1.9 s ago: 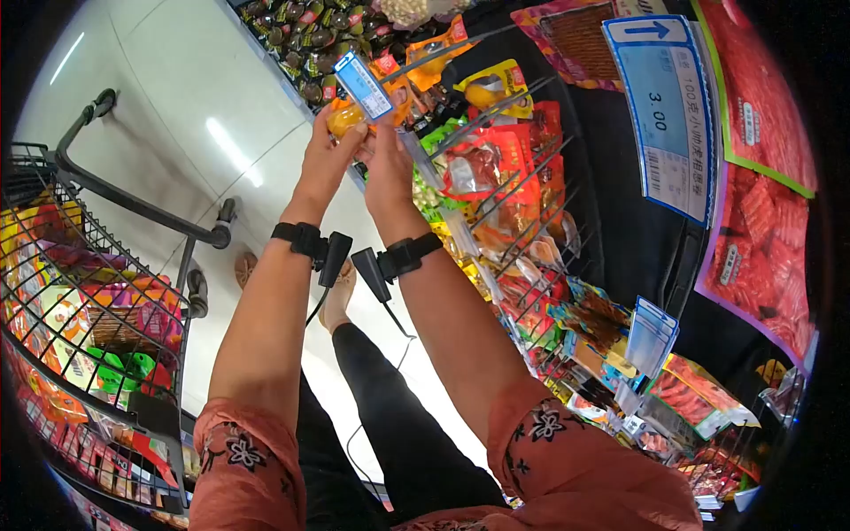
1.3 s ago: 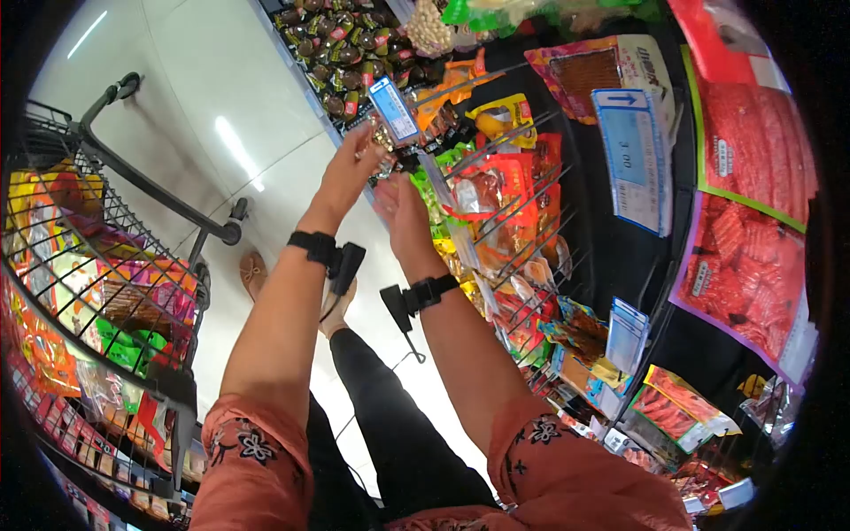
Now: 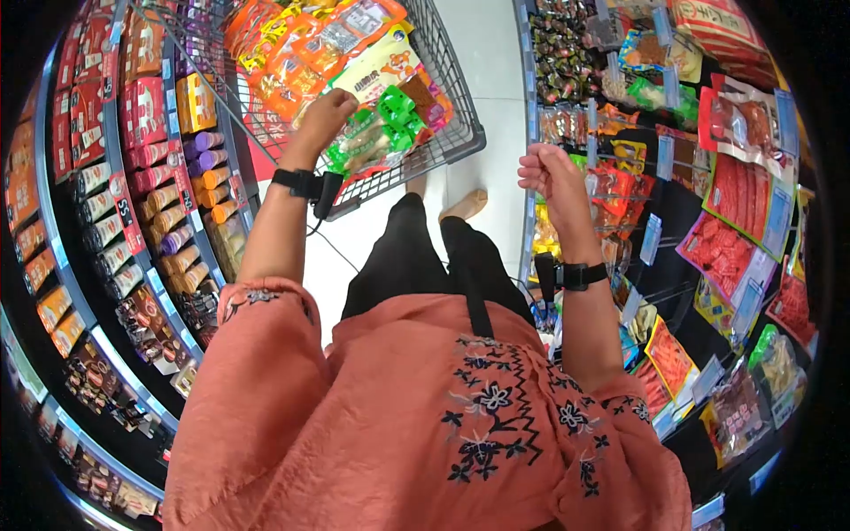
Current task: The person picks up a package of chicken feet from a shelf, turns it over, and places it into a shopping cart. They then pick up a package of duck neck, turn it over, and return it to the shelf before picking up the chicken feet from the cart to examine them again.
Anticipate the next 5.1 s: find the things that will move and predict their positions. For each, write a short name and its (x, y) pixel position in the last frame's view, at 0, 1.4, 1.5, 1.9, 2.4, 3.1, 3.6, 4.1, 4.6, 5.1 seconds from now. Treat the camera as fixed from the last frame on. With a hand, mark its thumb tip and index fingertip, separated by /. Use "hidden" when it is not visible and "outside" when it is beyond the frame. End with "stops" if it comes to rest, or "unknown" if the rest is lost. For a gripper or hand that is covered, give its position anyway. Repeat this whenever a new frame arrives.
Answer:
green and clear chicken feet packet: (368, 133) (350, 96) (371, 98) (437, 92) (453, 92) (458, 95) (458, 97) (452, 96) (520, 104) (551, 102)
left hand: (355, 102)/(351, 105) (311, 51)/(318, 55) (332, 40)/(342, 40) (393, 35)/(408, 41) (411, 48)/(430, 59) (426, 48)/(439, 62) (432, 53)/(444, 64) (436, 53)/(438, 67) (452, 14)/(488, 48) (459, 18)/(484, 48)
right hand: (546, 151)/(532, 151) (445, 111)/(444, 96) (420, 102)/(418, 83) (440, 109)/(433, 96) (465, 106)/(448, 98) (473, 115)/(455, 97) (476, 120)/(455, 100) (474, 114)/(456, 104) (527, 92)/(488, 101) (560, 100)/(521, 106)

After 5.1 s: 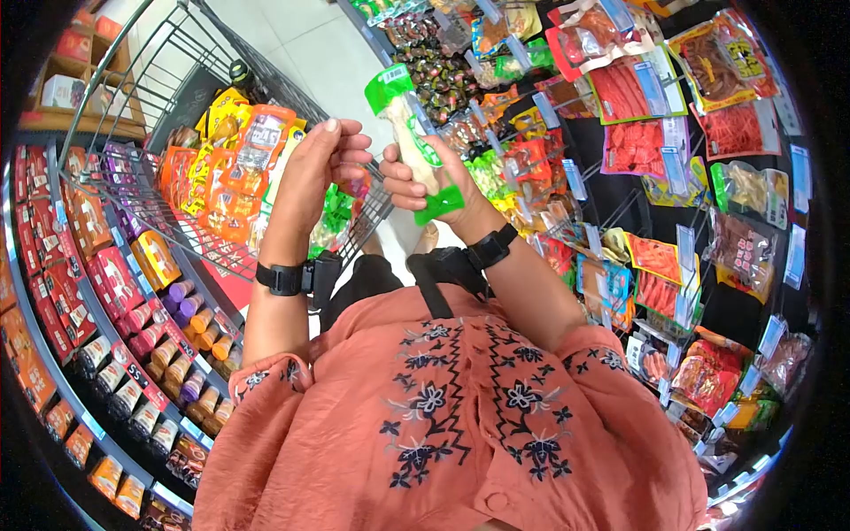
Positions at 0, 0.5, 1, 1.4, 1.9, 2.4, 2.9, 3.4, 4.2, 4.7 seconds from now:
green and clear chicken feet packet: (413, 143) (422, 141) (413, 132) (433, 125) (459, 114) (478, 83) (496, 80) (502, 76) (506, 69) (517, 53)
left hand: (331, 122)/(357, 130) (350, 117)/(376, 126) (375, 115)/(387, 116) (437, 101)/(433, 103) (474, 88)/(466, 91) (498, 70)/(492, 72) (510, 66)/(507, 64) (514, 63)/(511, 62) (514, 63)/(510, 57) (514, 55)/(506, 50)
right hand: (422, 136)/(396, 158) (430, 132)/(399, 150) (427, 131)/(409, 137) (444, 128)/(440, 126) (496, 106)/(489, 106) (550, 66)/(542, 62) (538, 55)/(539, 50) (542, 59)/(538, 57) (539, 58)/(535, 53) (540, 54)/(544, 45)

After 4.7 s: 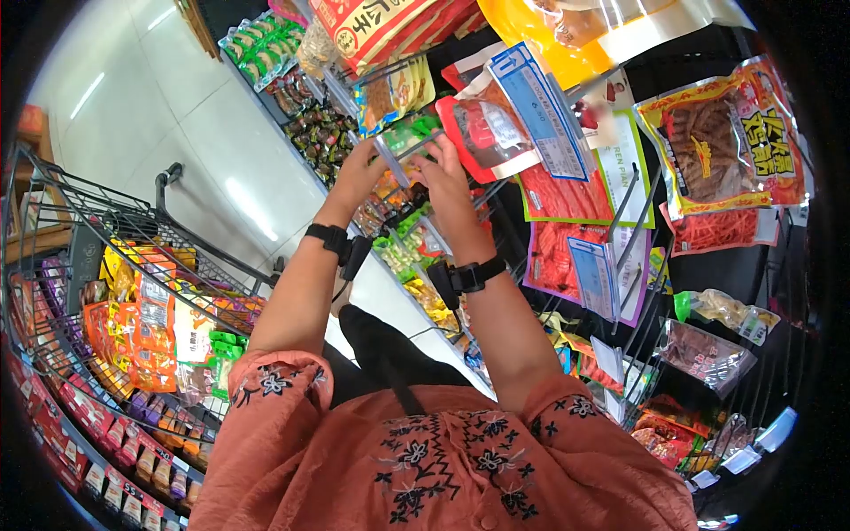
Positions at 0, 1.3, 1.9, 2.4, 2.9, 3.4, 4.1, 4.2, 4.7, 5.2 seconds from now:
green and clear chicken feet packet: (401, 141) (398, 162) stops
green and clear chicken feet packet: hidden (214, 377) (225, 372) (179, 480) (196, 508) (201, 503) (196, 495) (197, 498) (203, 496) (211, 495)
left hand: (391, 156)/(384, 144) (207, 372)/(201, 366) (223, 369)/(219, 357) (146, 470)/(138, 455) (162, 503)/(155, 484) (169, 497)/(160, 483) (202, 501)/(187, 466) (199, 506)/(188, 472) (207, 508)/(200, 479) (211, 506)/(206, 476)
right hand: (423, 159)/(434, 132) (370, 265)/(376, 219) (288, 362)/(283, 332) (186, 461)/(177, 434) (183, 511)/(174, 487) (185, 499)/(170, 474) (191, 496)/(189, 481) (192, 495)/(192, 482) (204, 488)/(203, 477) (215, 491)/(213, 475)

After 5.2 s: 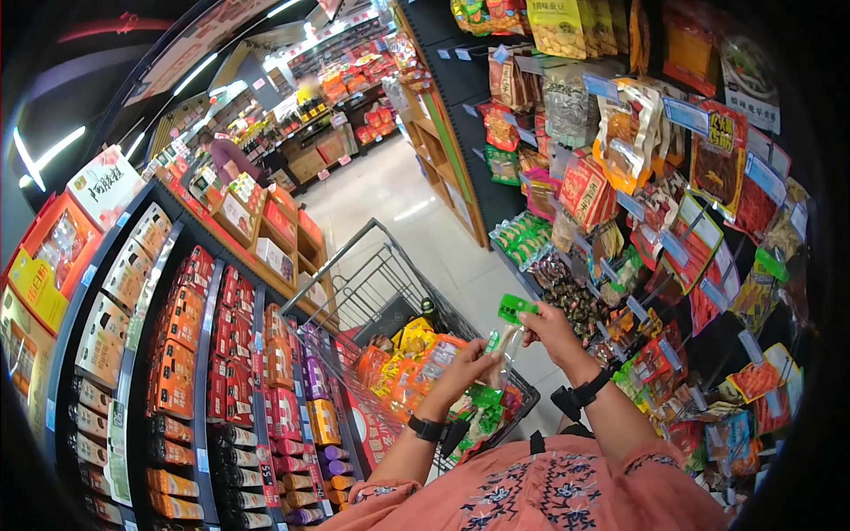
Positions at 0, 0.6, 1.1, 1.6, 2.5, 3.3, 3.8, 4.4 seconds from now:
green and clear chicken feet packet: (501, 349) (504, 331) (500, 329) (491, 323) (502, 317) (508, 332) (517, 333) (528, 338)
left hand: (496, 354)/(498, 351) (486, 355)/(485, 340) (473, 349)/(475, 337) (466, 340)/(473, 330) (477, 328)/(485, 323) (474, 339)/(487, 339) (492, 359)/(493, 350) (494, 362)/(496, 358)
right hand: (524, 315)/(522, 319) (539, 299)/(532, 302) (541, 293)/(531, 297) (523, 295)/(519, 297) (532, 289)/(526, 294) (543, 305)/(536, 306) (555, 307)/(547, 304) (566, 307)/(565, 316)

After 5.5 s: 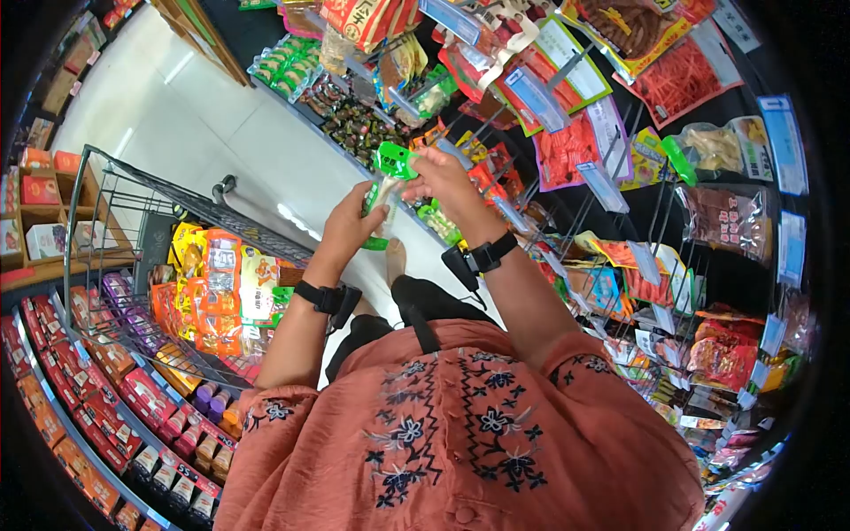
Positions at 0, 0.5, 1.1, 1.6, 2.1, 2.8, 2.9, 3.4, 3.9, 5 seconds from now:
green and clear chicken feet packet: (384, 194) (374, 179) (397, 138) (399, 133) (398, 140) (394, 141) (394, 140) (396, 140) (396, 140) (420, 105)
left hand: (384, 211)/(370, 186) (375, 179)/(372, 169) (398, 138)/(397, 124) (401, 130)/(398, 117) (400, 128)/(400, 123) (394, 125)/(392, 124) (395, 126)/(393, 123) (397, 124)/(395, 122) (398, 125)/(395, 122) (396, 120)/(384, 113)
right hand: (411, 158)/(402, 160) (439, 128)/(430, 125) (439, 107)/(429, 105) (428, 107)/(421, 104) (427, 106)/(420, 100) (431, 98)/(421, 94) (432, 96)/(422, 93) (432, 98)/(422, 97) (434, 104)/(421, 97) (443, 98)/(436, 87)

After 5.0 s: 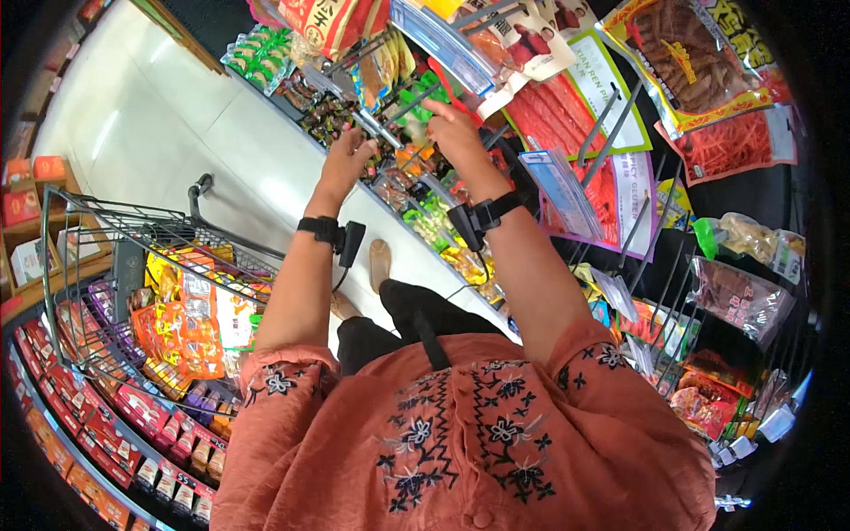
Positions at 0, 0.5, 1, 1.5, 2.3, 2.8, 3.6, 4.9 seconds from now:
green and clear chicken feet packet: hidden hidden (256, 369) (260, 358) (263, 358) (251, 375) (218, 470) (219, 452)
left hand: (373, 144)/(360, 130) (272, 241)/(266, 225) (210, 353)/(211, 349) (252, 344)/(252, 340) (257, 348)/(257, 344) (236, 356)/(236, 354) (177, 429)/(181, 422) (198, 423)/(196, 400)
right hand: (433, 120)/(425, 103) (442, 113)/(444, 89) (417, 169)/(416, 145) (331, 297)/(323, 272) (319, 351)/(309, 329) (311, 348)/(298, 332) (230, 434)/(223, 413) (239, 430)/(231, 408)

